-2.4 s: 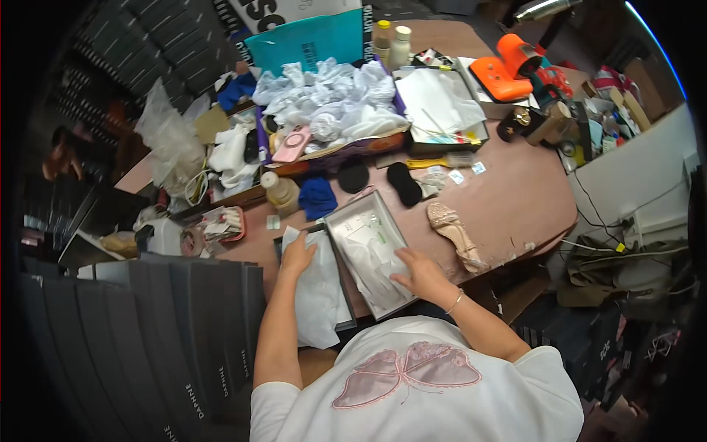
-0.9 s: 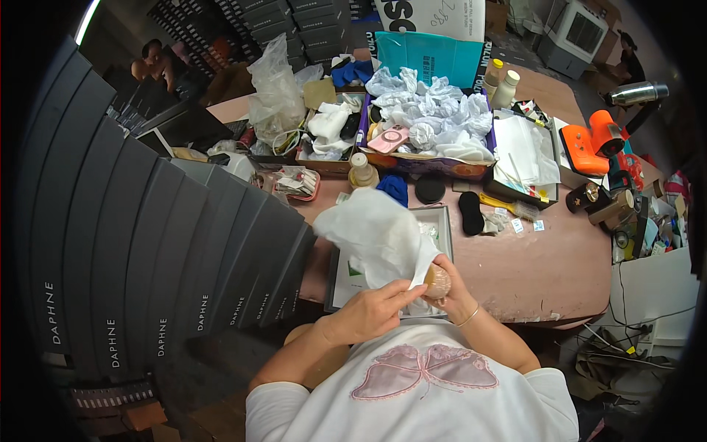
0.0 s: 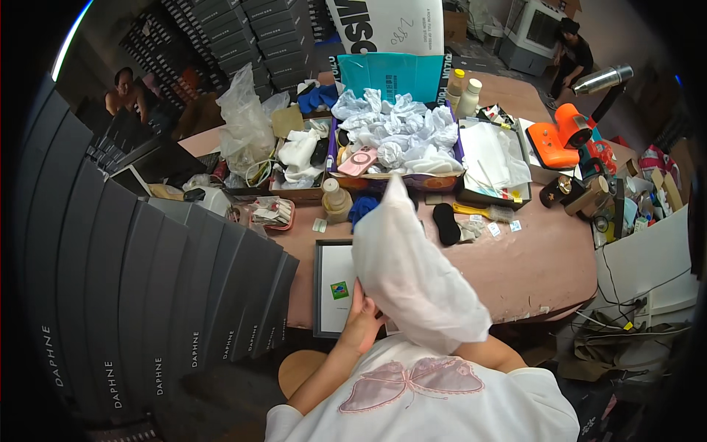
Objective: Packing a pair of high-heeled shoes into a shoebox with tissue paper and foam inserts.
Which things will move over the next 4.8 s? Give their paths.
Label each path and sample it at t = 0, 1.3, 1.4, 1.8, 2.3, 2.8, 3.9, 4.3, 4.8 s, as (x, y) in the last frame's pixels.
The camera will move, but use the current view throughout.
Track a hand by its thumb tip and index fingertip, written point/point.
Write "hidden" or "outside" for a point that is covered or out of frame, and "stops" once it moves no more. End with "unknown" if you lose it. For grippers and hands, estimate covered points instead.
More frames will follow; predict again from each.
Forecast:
grey shoebox base: (390, 324) (404, 277) (404, 277) (404, 277) (408, 285) (404, 282) (512, 288) (543, 288) (543, 288)
grey DAPHNE shoebox lid: (337, 288) (337, 288) (337, 288) (342, 285) (414, 274) (417, 275) (533, 287) (563, 289) (563, 289)
white tissue shoe bag: (411, 271) (455, 282) (424, 274) (402, 273) hidden hidden hidden hidden hidden
second grey shoebox base: hidden hidden hidden hidden hidden hidden hidden (66, 175) (418, 310)
left hand: (373, 300)/(358, 276) (405, 283)/(409, 278) (402, 287)/(408, 276) (370, 307)/(364, 297) (386, 316)/(381, 300) (397, 298)/(395, 293) (394, 353)/(387, 333) (329, 345)/(319, 297) (390, 302)/(394, 300)
right hand: (402, 284)/(391, 269) (459, 285)/(459, 267) (432, 274)/(438, 252) (415, 292)/(413, 273) (434, 285)/(436, 274) (435, 292)/(441, 275) unknown

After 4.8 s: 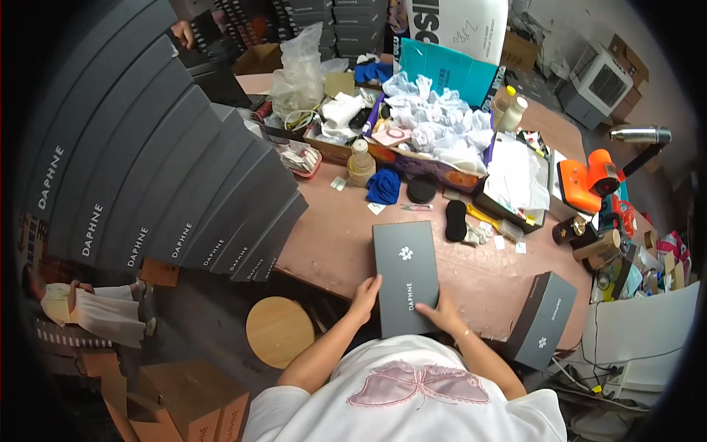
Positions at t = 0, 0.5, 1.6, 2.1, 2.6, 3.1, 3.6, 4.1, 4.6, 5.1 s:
second grey shoebox base: (402, 283) (414, 252) stops
second grey DAPHNE shoebox lid: (407, 277) (370, 263) (326, 253) stops
white tissue shoe bag: hidden (408, 261) (423, 263) (403, 247) (399, 254) (376, 274) (397, 261) (419, 246) (331, 198) (337, 215)
rose-gold high-heeled sandal: hidden hidden hidden hidden hidden hidden hidden (497, 268) (429, 273) (412, 265)
left hand: (379, 274)/(383, 275) (321, 238)/(324, 232) (395, 268)/(399, 256) (388, 286)/(395, 271) (378, 272)/(378, 250) (336, 240)/(361, 252) (332, 209)/(344, 220) (334, 206)/(347, 207) (350, 240)/(351, 233) (399, 287)/(400, 265)
right hand: (421, 306)/(436, 284) (365, 288)/(371, 285) (436, 280)/(437, 281) (400, 294)/(405, 290) (378, 316)/(385, 314) (425, 283)/(420, 273) (462, 283)/(454, 278) (491, 270)/(485, 262) (479, 268)/(472, 265) (417, 267)/(435, 240)

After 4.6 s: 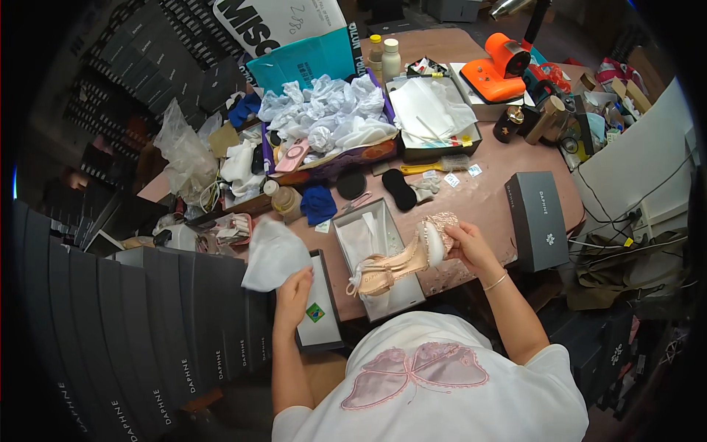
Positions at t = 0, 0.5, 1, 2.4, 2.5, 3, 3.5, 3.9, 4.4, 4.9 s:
white tissue shoe bag: (275, 255) (293, 264) stops
rose-gold high-heeled sandal: (404, 259) (382, 266) (387, 285) (380, 288) (380, 287) (380, 284) (348, 282) (349, 282) (383, 259) (391, 274)
left hand: (316, 278)/(315, 269) (383, 293)/(373, 271) (372, 280)/(370, 251) (361, 274)/(356, 251) (357, 271)/(351, 249) (359, 277)/(345, 254) (338, 266)/(355, 262) (341, 267)/(362, 246) (334, 284)/(357, 261) (359, 276)/(363, 268)
right hand: (447, 225)/(439, 225) (387, 266)/(387, 232) (400, 277)/(384, 253) (383, 266)/(377, 254) (381, 264)/(376, 251) (386, 262)/(386, 246) (385, 337)/(376, 305) (383, 341)/(375, 308) (444, 250)/(409, 260) (439, 277)/(430, 246)

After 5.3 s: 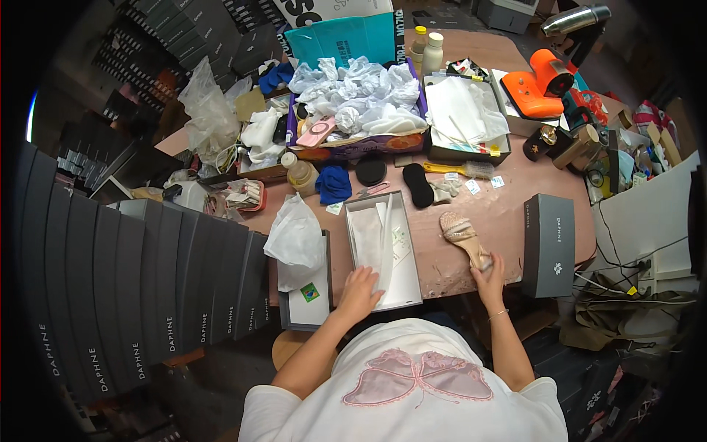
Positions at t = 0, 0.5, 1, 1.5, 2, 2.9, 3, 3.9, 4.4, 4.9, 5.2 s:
white tissue shoe bag: (368, 238) (374, 241) (349, 260) (367, 264) (345, 253) (331, 236) (350, 211) (350, 244) (339, 257) (355, 258) (347, 278)
rose-gold high-heeled sandal: hidden hidden hidden hidden hidden (429, 260) (447, 235) (332, 290) (313, 294) (321, 284) (304, 289)
left hand: (382, 292)/(377, 274) (371, 310)/(368, 295) (308, 242)/(324, 229) (326, 226)/(344, 214) (292, 237)/(308, 222) (185, 215)/(207, 219) (261, 245)/(292, 236) (318, 272)/(334, 268) (297, 273)/(316, 272) (299, 253)/(321, 243) (288, 266)/(309, 250)
right hand: (475, 270)/(493, 251) (366, 257)/(382, 233) (359, 263)/(356, 243) (349, 223)/(341, 208) (414, 267)/(404, 260) (446, 257)/(436, 254) (473, 248)/(466, 246) (354, 265)/(349, 254) (370, 303)/(365, 273) (396, 318)/(389, 310) (418, 269)/(407, 248)

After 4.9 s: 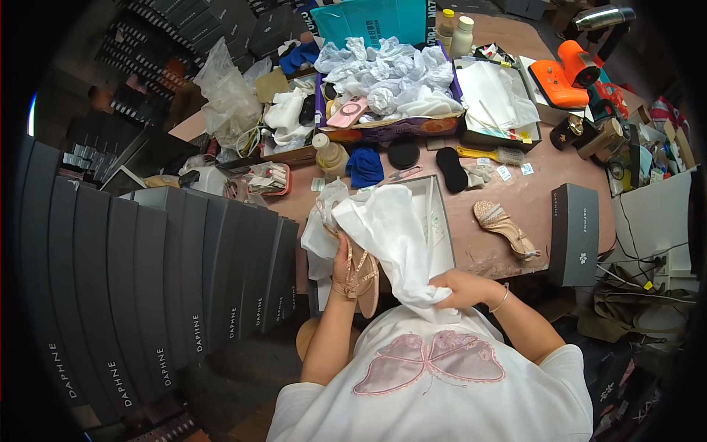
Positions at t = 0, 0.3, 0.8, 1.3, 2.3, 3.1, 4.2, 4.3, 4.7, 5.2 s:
second grey shoebox base: (424, 230) (424, 230) (424, 230) (424, 230) (424, 230) (395, 239) (397, 229) stops
white tissue shoe bag: (393, 243) (384, 264) (319, 227) (401, 295) (458, 200) (385, 245) stops
rose-gold high-heeled sandal: (358, 271) (341, 276) (279, 257) (335, 305) (324, 256) (363, 277) (493, 231) (484, 244) (423, 319) (374, 371)
left hand: (335, 238)/(359, 228) (324, 252)/(345, 236) (280, 255)/(279, 239) (343, 311)/(355, 296) (322, 244)/(331, 250) (347, 257)/(362, 260) (322, 339)/(326, 331) (317, 353)/(320, 344) (353, 373)/(353, 363) (383, 376)/(377, 351)
right hand: (436, 306)/(428, 297) (464, 256)/(451, 234) (418, 279)/(414, 260) (408, 288)/(400, 280) (457, 210)/(461, 196) (424, 283)/(431, 247) (515, 256)/(507, 266) (505, 273)/(497, 285) (452, 326)/(442, 332) (414, 374)/(405, 362)

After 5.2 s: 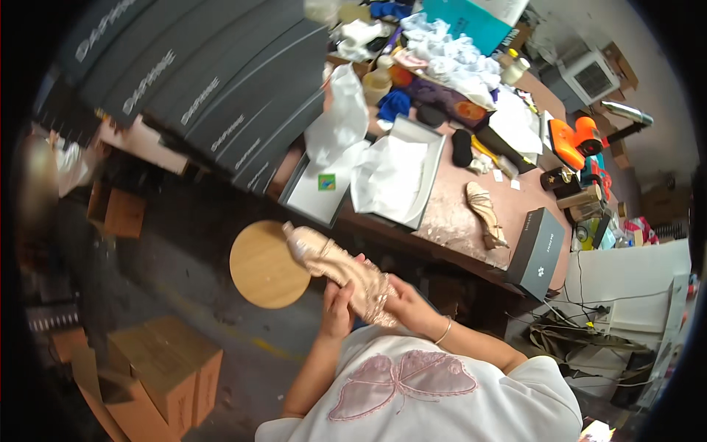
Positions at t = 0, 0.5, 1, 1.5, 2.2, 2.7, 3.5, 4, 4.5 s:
rose-gold high-heeled sandal: (342, 273) (390, 190) (383, 194) (412, 154) stops
left hand: (350, 281)/(349, 254) (409, 189)/(406, 169) (395, 192)/(392, 186) (441, 82)/(437, 71) (462, 93)/(457, 95) (449, 92)/(445, 93) (446, 89)/(447, 81) (450, 95)/(447, 90) (450, 97)/(447, 88)
right hand: (379, 298)/(370, 283) (457, 209)/(448, 202) (485, 110)/(485, 99) (446, 78)/(452, 69) (434, 95)/(432, 92) (463, 94)/(462, 82) (460, 98)/(465, 101) (468, 67)/(475, 59) (432, 66)/(428, 58)

